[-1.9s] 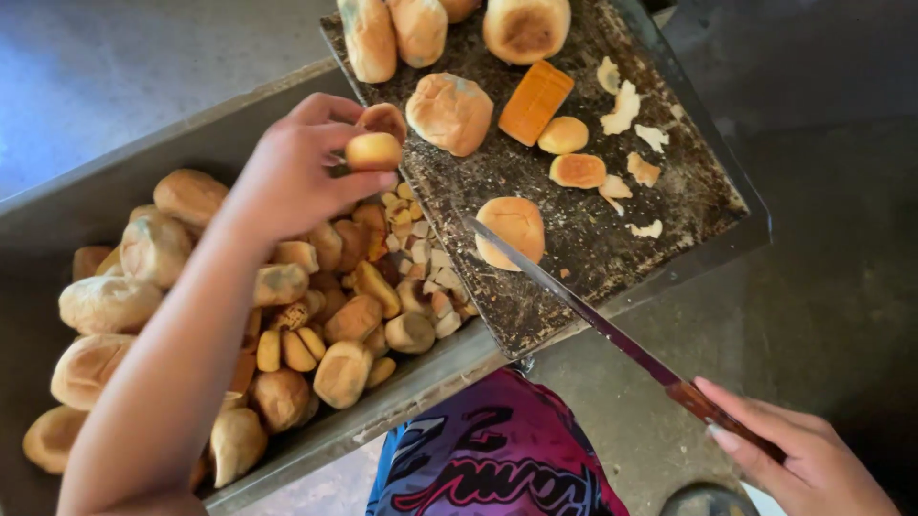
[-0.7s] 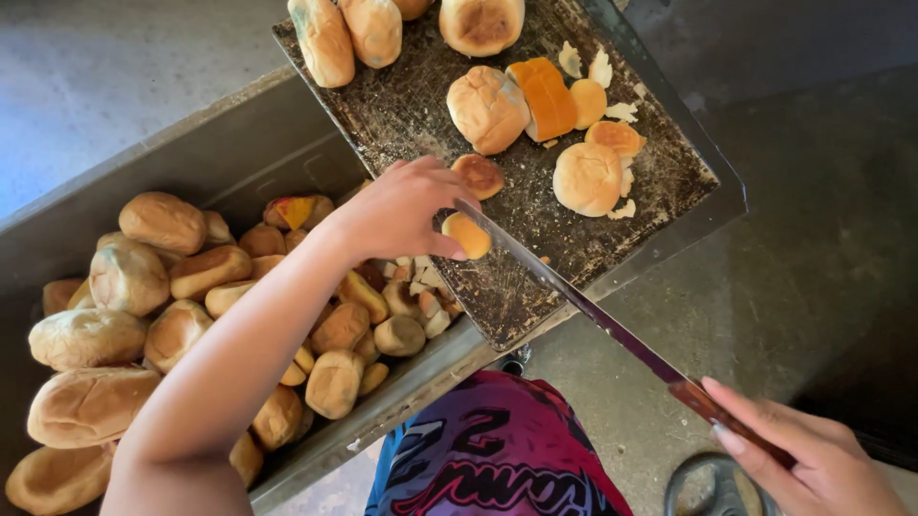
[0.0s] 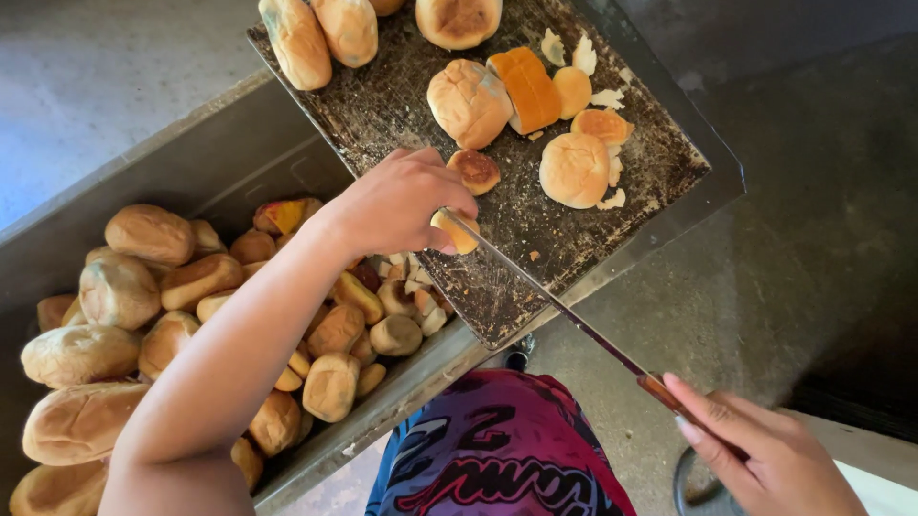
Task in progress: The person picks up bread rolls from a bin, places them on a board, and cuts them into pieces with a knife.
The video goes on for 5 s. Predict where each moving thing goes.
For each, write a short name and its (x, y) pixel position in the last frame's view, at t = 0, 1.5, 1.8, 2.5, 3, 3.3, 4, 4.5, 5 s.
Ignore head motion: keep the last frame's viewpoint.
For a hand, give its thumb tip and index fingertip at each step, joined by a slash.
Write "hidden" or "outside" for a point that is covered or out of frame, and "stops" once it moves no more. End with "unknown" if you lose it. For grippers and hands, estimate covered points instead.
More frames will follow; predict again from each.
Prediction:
long knife with wooden handle: (591, 333) (539, 293) (519, 282) (630, 307) (635, 268) (657, 278) (644, 300) (601, 308) (590, 294)
small yellow oval roll: (455, 231) (426, 200) (429, 195) (471, 235) (496, 237) (397, 204) hidden hidden hidden
small roll with browned side: (473, 171) (473, 171) (473, 171) (473, 171) (473, 171) (473, 171) (492, 178) (455, 191) (455, 197)
left hand: (449, 253)/(468, 217) (428, 223)/(401, 205) (425, 220)/(403, 214) (471, 238)/(422, 156) (506, 249)/(479, 217) (409, 220)/(384, 199) (509, 210)/(501, 169) (465, 203)/(455, 155) (450, 230)/(476, 168)
right hand: (683, 442)/(676, 389) (624, 392)/(614, 335) (586, 369)/(575, 313) (722, 456)/(726, 393) (726, 388)/(721, 332) (746, 398)/(740, 342) (728, 418)/(725, 360) (703, 419)/(692, 360) (690, 403)/(678, 347)

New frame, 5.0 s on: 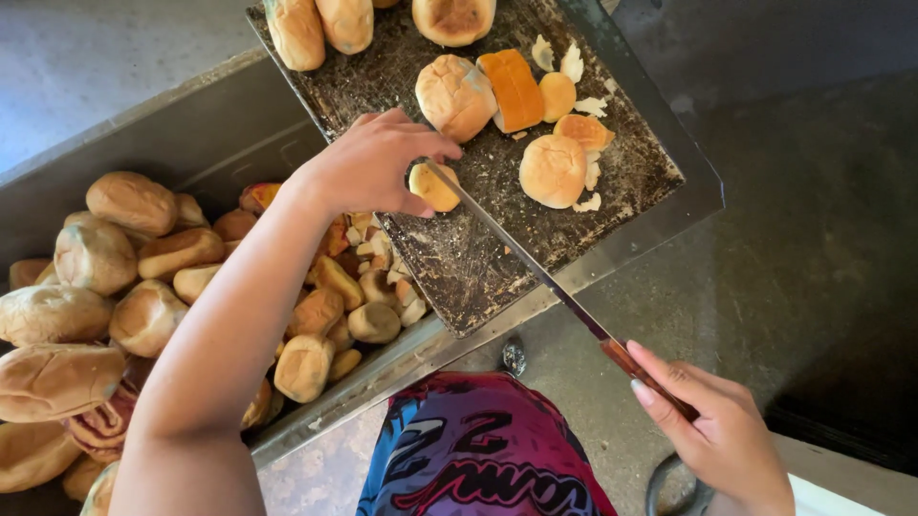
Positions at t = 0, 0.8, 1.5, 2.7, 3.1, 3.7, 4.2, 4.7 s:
long knife with wooden handle: (556, 288) (508, 259) (547, 282) (638, 294) (643, 286) (693, 299) (688, 290) (558, 290)
small roll with browned side: (435, 185) (444, 193) (427, 181) (446, 185) (327, 200) hidden hidden hidden
small round yellow roll: (556, 96) (556, 96) (556, 96) (556, 96) (556, 96) (510, 123) (464, 150) (438, 195)
left hand: (425, 215)/(454, 157) (426, 214)/(446, 179) (437, 204)/(410, 175) (466, 199)/(444, 162) (353, 223)/(314, 168) (555, 114)/(588, 80) (476, 166)/(492, 121) (435, 217)/(462, 163)
right hand: (641, 397)/(634, 344) (548, 325)/(532, 275) (617, 383)/(614, 335) (717, 427)/(717, 369) (718, 417)/(719, 362) (749, 449)/(760, 394) (744, 430)/(753, 376) (644, 398)/(636, 345)

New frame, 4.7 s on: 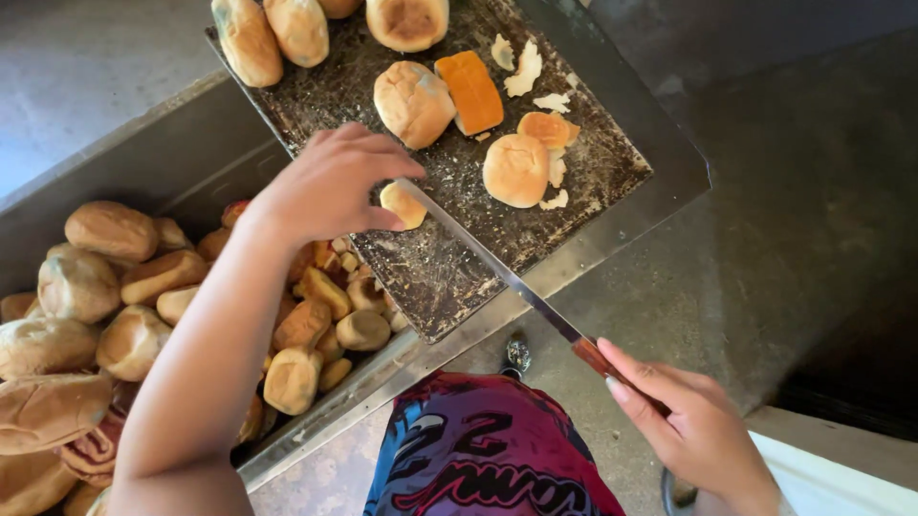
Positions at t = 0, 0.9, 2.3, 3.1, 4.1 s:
long knife with wooden handle: (525, 291) (615, 352) (581, 321) (604, 248) (662, 265)
small round yellow roll: (403, 204) (398, 198) (391, 197) (258, 211) hidden
small orange-topped oval roll: (546, 129) (546, 129) (546, 129) (546, 129) (507, 115)
left hand: (396, 226)/(418, 171) (403, 215)/(394, 184) (404, 216)/(378, 170) (270, 218)/(247, 203) (513, 136)/(512, 85)
right hand: (614, 393)/(604, 342) (715, 444)/(697, 388) (684, 428)/(674, 369) (678, 361)/(673, 306) (722, 402)/(731, 350)

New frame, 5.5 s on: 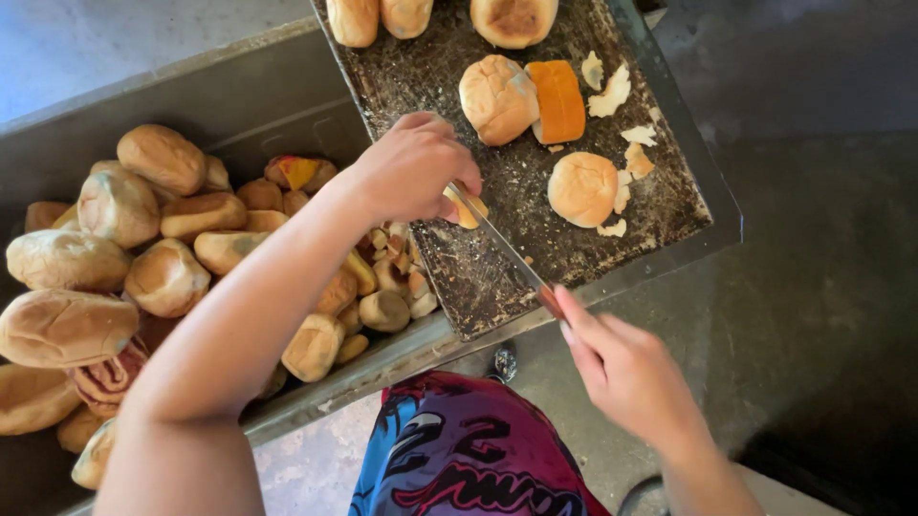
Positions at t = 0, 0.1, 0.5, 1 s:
long knife with wooden handle: (528, 272) (542, 285) (634, 321) (556, 305)
small orange-topped oval roll: (465, 206) (464, 203) (462, 187) (471, 190)
left hand: (455, 222)/(473, 196) (454, 220)/(470, 192) (475, 220)/(437, 183) (458, 213)/(442, 194)
right hand: (567, 338)/(561, 287) (603, 384)/(595, 330) (720, 452)/(725, 403) (610, 398)/(609, 348)

